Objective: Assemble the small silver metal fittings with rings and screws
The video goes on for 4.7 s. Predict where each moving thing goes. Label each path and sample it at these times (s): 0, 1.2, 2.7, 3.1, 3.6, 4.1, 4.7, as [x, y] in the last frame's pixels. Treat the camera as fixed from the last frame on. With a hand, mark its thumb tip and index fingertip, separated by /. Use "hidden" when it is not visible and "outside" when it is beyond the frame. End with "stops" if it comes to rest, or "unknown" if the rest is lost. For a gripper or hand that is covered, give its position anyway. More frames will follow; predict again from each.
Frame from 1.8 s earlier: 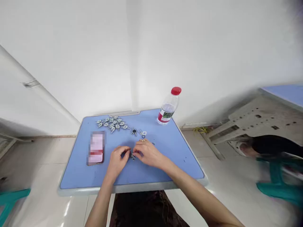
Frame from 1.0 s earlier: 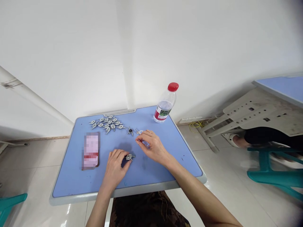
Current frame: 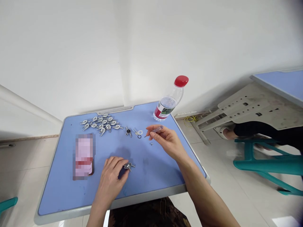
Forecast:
small purple-handled screwdriver: [154, 132] [156, 133] [143, 154] [134, 164] [134, 164] [134, 165] [142, 170]
right hand: [151, 132]/[147, 131] [152, 132]/[147, 133] [138, 155]/[137, 156] [132, 162]/[132, 164] [132, 161]/[131, 165] [134, 161]/[133, 166] [140, 167]/[139, 171]

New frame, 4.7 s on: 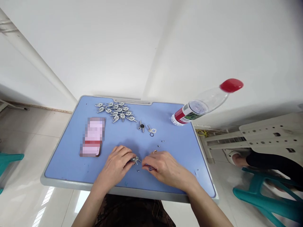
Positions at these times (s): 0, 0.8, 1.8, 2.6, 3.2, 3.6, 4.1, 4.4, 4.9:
small purple-handled screwdriver: [149, 168] [143, 175] [145, 165] [145, 170] [154, 168] [151, 170] [153, 153] [147, 154] [145, 154]
right hand: [148, 164]/[146, 168] [144, 170]/[144, 175] [146, 156]/[142, 161] [144, 159]/[141, 164] [148, 160]/[141, 162] [149, 162]/[139, 161] [153, 153]/[150, 147] [147, 155]/[142, 153] [146, 155]/[141, 154]

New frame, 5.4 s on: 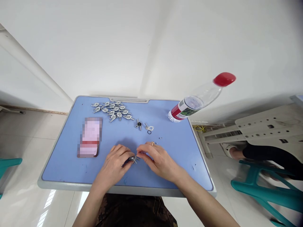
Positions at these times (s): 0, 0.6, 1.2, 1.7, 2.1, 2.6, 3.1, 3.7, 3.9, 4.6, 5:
small purple-handled screwdriver: [143, 154] [138, 154] [140, 156] [138, 155] [137, 155] [139, 157] stops
right hand: [140, 153]/[137, 153] [141, 155]/[134, 150] [141, 154]/[135, 149] [134, 155]/[130, 152] [141, 153]/[131, 148] [141, 153]/[132, 148] [141, 152]/[132, 146] [138, 154]/[134, 149] [137, 155]/[139, 152] [138, 153]/[133, 148] [136, 154]/[134, 150]

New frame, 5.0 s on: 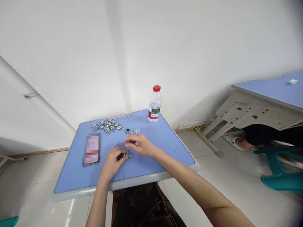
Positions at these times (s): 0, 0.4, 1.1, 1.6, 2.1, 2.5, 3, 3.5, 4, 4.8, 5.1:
silver metal fitting with dark body: [127, 156] [126, 155] [126, 155] [126, 154] [126, 155] [127, 156] [128, 156] [130, 159] [132, 161] [134, 163] [134, 162]
small purple-handled screwdriver: [128, 145] [130, 144] [130, 145] [136, 134] [153, 126] [147, 126] [144, 129] [141, 136] [141, 141] [140, 144] [141, 141]
left hand: [127, 156]/[128, 154] [127, 156]/[128, 154] [127, 156]/[128, 154] [127, 156]/[126, 155] [127, 157]/[126, 154] [123, 162]/[126, 166] [125, 159]/[131, 145] [131, 161]/[130, 155] [131, 159]/[133, 159] [129, 160]/[131, 163] [129, 160]/[130, 163]
right hand: [125, 144]/[124, 144] [125, 146]/[128, 145] [123, 147]/[131, 146] [133, 131]/[136, 133] [149, 116]/[150, 124] [144, 125]/[144, 129] [139, 128]/[140, 133] [137, 136]/[138, 139] [138, 140]/[138, 144] [137, 145]/[138, 148] [136, 141]/[136, 143]

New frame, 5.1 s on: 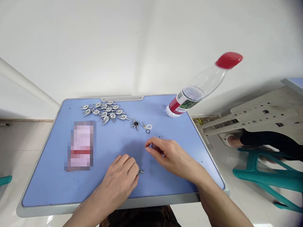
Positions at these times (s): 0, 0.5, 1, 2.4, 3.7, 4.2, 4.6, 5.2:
silver metal fitting with dark body: [140, 172] [135, 166] [133, 164] stops
small purple-handled screwdriver: [155, 148] [147, 161] [143, 161] [144, 160] [144, 163] [144, 162] [165, 142] [161, 141]
left hand: [133, 170]/[135, 177] [133, 166]/[134, 171] [132, 164]/[134, 165] [133, 165]/[134, 169] [134, 164]/[135, 162] [134, 165]/[133, 168] stops
right hand: [148, 148]/[146, 149] [145, 169]/[145, 164] [141, 164]/[143, 165] [142, 163]/[142, 164] [144, 161]/[147, 168] [145, 162]/[146, 168] [162, 143]/[158, 147] [161, 142]/[159, 145]

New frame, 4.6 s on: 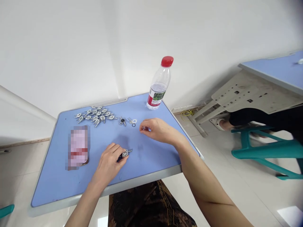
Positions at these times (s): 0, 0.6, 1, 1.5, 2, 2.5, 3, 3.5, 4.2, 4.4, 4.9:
small purple-handled screwdriver: [147, 129] [145, 130] [137, 137] [132, 145] [130, 145] [131, 146] [135, 150] [143, 151] [152, 146] [141, 137] [129, 140]
right hand: [144, 131]/[142, 135] [146, 131]/[144, 134] [136, 139]/[133, 143] [130, 147]/[128, 151] [129, 146]/[127, 149] [127, 149]/[127, 150] [136, 148]/[129, 154] [130, 161]/[135, 163] [151, 150]/[146, 164] [139, 130]/[133, 140] [126, 133]/[127, 140]

